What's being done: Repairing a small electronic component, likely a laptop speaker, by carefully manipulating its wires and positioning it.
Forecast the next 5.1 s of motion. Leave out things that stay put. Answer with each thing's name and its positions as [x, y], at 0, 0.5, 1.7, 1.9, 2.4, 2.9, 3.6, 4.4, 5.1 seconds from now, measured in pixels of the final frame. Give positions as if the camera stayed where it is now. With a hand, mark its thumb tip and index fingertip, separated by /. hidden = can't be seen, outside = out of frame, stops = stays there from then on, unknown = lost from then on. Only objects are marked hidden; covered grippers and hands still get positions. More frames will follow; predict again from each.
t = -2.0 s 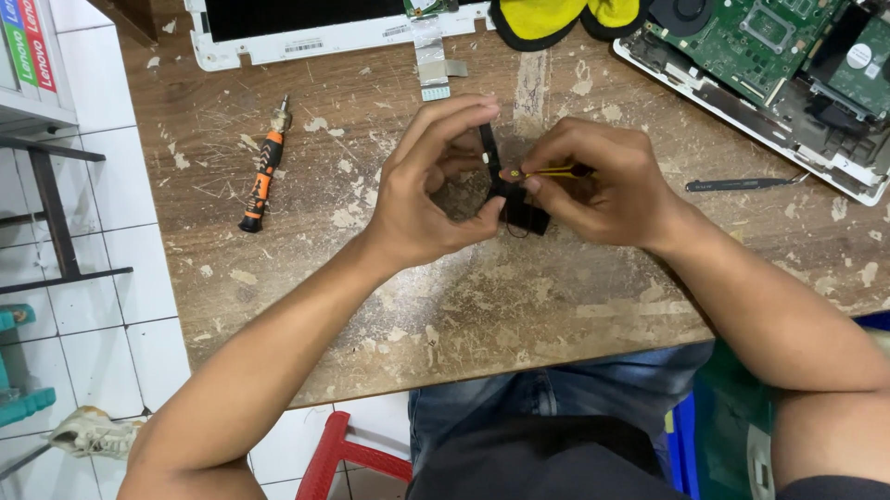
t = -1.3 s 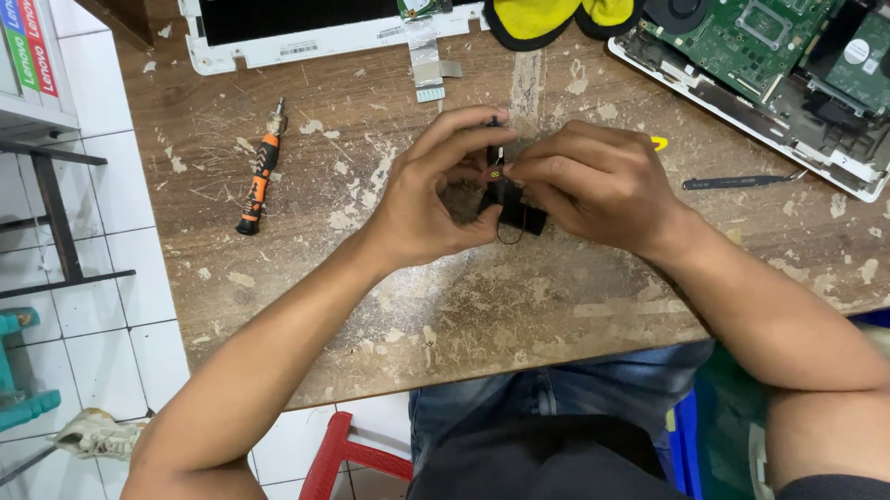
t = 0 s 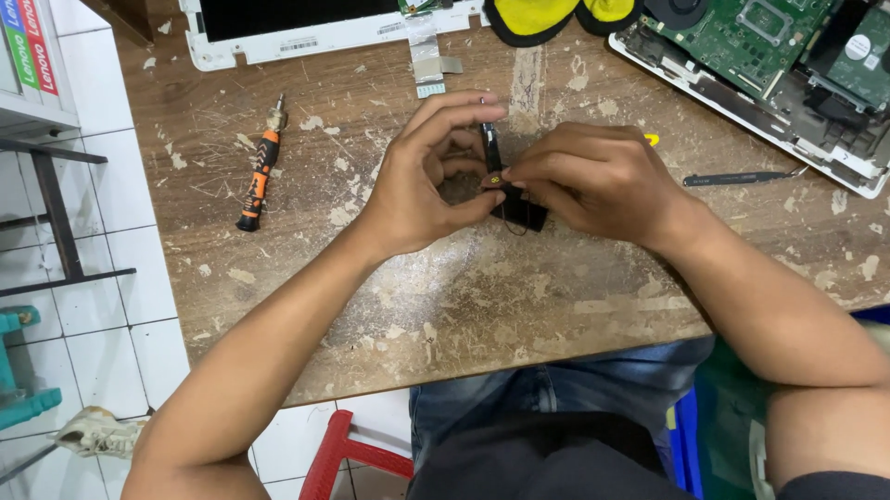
black laptop speaker module: [491, 153] [490, 148] [498, 153] [501, 155] [512, 170] [501, 155] [508, 165] [511, 171] [507, 162]
yellow toothbrush: [570, 161] [572, 166] [565, 167] [567, 170] [590, 137] [589, 145] [588, 137] [584, 143] [573, 156]
left hand: [502, 199]/[501, 116] [505, 201]/[494, 105] [512, 190]/[494, 118] [511, 190]/[496, 111] [518, 209]/[518, 125] [502, 193]/[496, 92] [500, 199]/[513, 127] [505, 207]/[519, 123] [501, 199]/[513, 108]
right hand: [516, 180]/[513, 179] [516, 186]/[515, 182] [511, 166]/[522, 171] [524, 168]/[522, 168] [550, 133]/[533, 144] [548, 140]/[542, 148] [537, 134]/[533, 145] [540, 136]/[538, 149] [527, 154]/[527, 157]

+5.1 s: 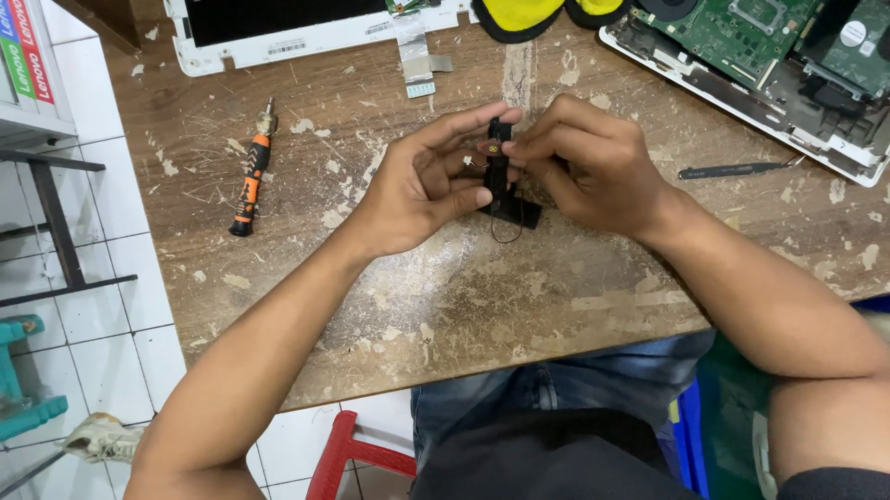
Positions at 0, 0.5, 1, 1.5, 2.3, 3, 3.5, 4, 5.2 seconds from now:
yellow toothbrush: [565, 153] [574, 144] [576, 137] [567, 146] [583, 132] [573, 141] [576, 138] [573, 142] [556, 159]
left hand: [493, 198]/[502, 106] [491, 199]/[502, 110] [491, 182]/[503, 116] [493, 177]/[502, 152] [492, 177]/[502, 150] [494, 180]/[503, 151] [495, 183]/[507, 144] [494, 181]/[504, 144] [495, 172]/[500, 137]
right hand: [518, 152]/[518, 155] [528, 140]/[531, 139] [527, 130]/[532, 125] [515, 141]/[516, 127] [531, 117]/[539, 124] [530, 129]/[510, 116] [533, 138]/[515, 128] [527, 141]/[511, 129] [509, 141]/[520, 142]

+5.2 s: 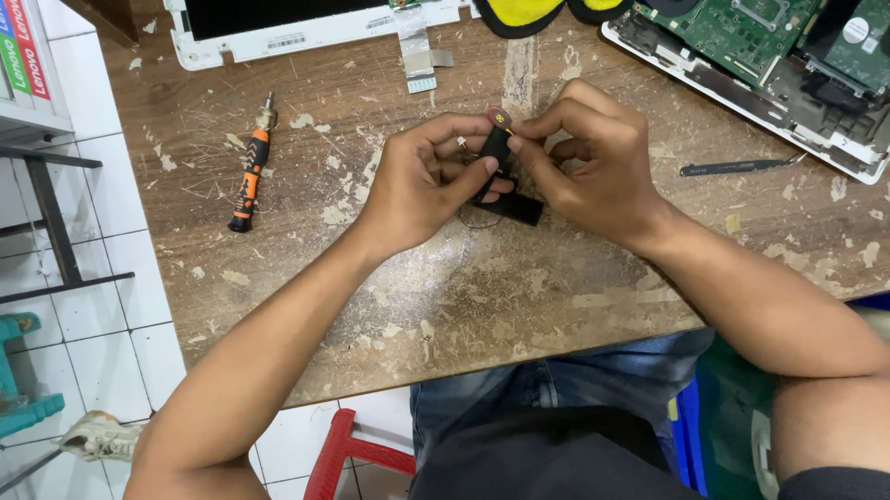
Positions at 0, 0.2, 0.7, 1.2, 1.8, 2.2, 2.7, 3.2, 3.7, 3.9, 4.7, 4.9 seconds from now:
yellow toothbrush: [559, 154] [558, 153] [560, 152] [563, 143] [559, 154] [563, 150] [567, 152] [568, 147] [566, 154] [567, 155] [576, 143] [577, 141]
right hand: [511, 136]/[522, 137] [513, 133]/[524, 135] [513, 133]/[527, 134] [522, 119]/[532, 119] [513, 137]/[525, 139] [518, 130]/[529, 131] [519, 135]/[534, 139] [522, 129]/[538, 137] [521, 135]/[532, 140] [518, 140]/[530, 142] [535, 123]/[541, 127] [533, 124]/[544, 129]

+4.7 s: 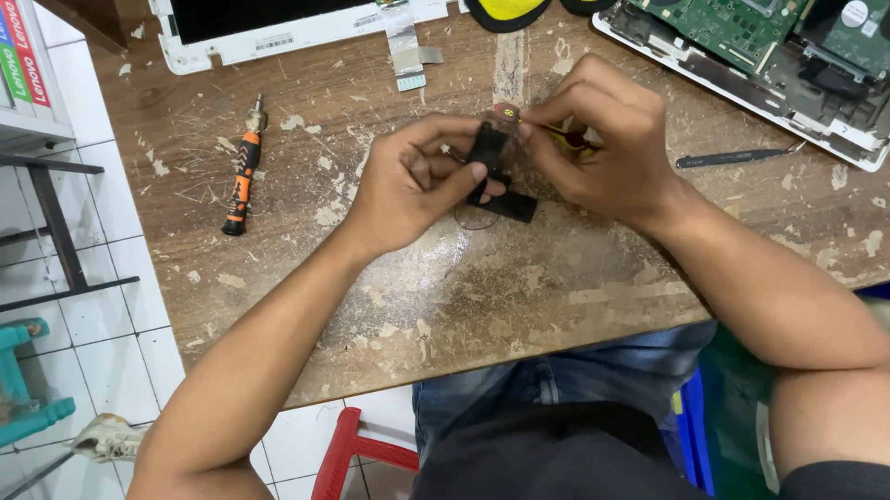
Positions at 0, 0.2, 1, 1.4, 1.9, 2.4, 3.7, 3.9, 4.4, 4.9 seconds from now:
black laptop speaker module: [485, 156] [475, 148] [460, 143] [443, 145] [437, 151] [426, 163] [419, 201] [417, 216] [410, 220] [408, 215]
black laptop speaker module: [506, 203] [506, 203] [506, 203] [467, 207] [466, 211] [466, 211] [471, 209] [490, 188] [499, 191] [506, 187]
yellow toothbrush: [567, 137] [567, 136] [559, 137] [545, 145] [543, 152] [533, 191] [536, 186] [546, 165] [553, 156] [562, 140]
left hand: [483, 172]/[489, 134] [475, 161]/[481, 125] [463, 154]/[464, 126] [454, 155]/[444, 100] [434, 148]/[430, 111] [445, 195]/[470, 175] [424, 157]/[427, 155] [404, 148]/[410, 167] [444, 268]/[424, 201] [462, 232]/[440, 182]
right hand: [525, 118]/[531, 123] [523, 120]/[534, 125] [523, 130]/[507, 114] [522, 154]/[497, 124] [524, 164]/[506, 147] [509, 197]/[494, 193] [500, 220]/[493, 192] [506, 190]/[540, 181] [507, 176]/[511, 161] [518, 167]/[551, 159]

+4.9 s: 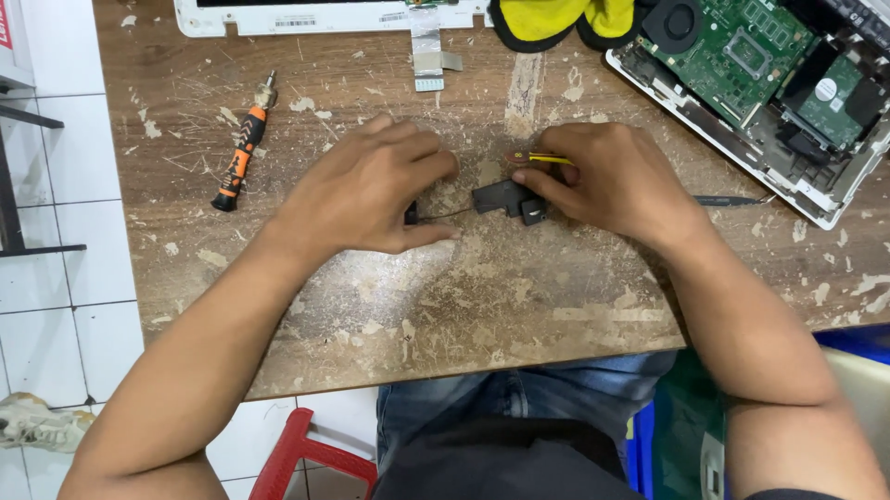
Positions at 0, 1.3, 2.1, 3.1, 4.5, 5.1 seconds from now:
black laptop speaker module: [508, 199] [511, 191] [504, 187] [519, 173] [521, 171] [524, 192]
yellow toothbrush: [567, 161] [572, 190] [577, 172] [578, 217] [601, 174] [587, 168]
left hand: [464, 236]/[447, 184] [485, 206]/[487, 175] [478, 195]/[480, 182] [489, 201]/[496, 192] [496, 203]/[500, 185] [501, 216]/[495, 219]
right hand: [522, 181]/[554, 178] [534, 196]/[543, 196] [523, 204]/[534, 183] [538, 189]/[553, 207] [588, 194]/[574, 173] [536, 165]/[561, 170]

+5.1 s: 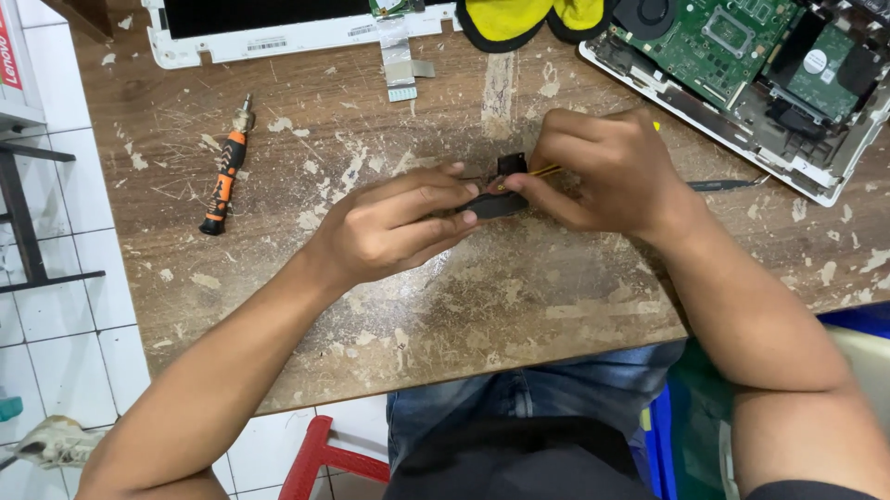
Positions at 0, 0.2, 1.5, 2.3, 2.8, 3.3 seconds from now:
black laptop speaker module: hidden hidden [403, 235] [396, 204] hidden hidden
black laptop speaker module: [498, 196] [496, 193] [451, 184] [443, 188] [452, 181] [460, 179]
yellow toothbrush: [563, 165] [571, 151] [568, 146] [522, 161] stops
left hand: [477, 222]/[471, 225] [474, 226]/[468, 217] [432, 248]/[417, 187] [433, 224]/[431, 167] [430, 212]/[432, 183] [439, 204]/[437, 184]
right hand: [512, 166]/[539, 169] [508, 152]/[548, 159] [508, 155]/[551, 154] [488, 198]/[480, 155] [489, 191]/[489, 162] [492, 192]/[500, 168]

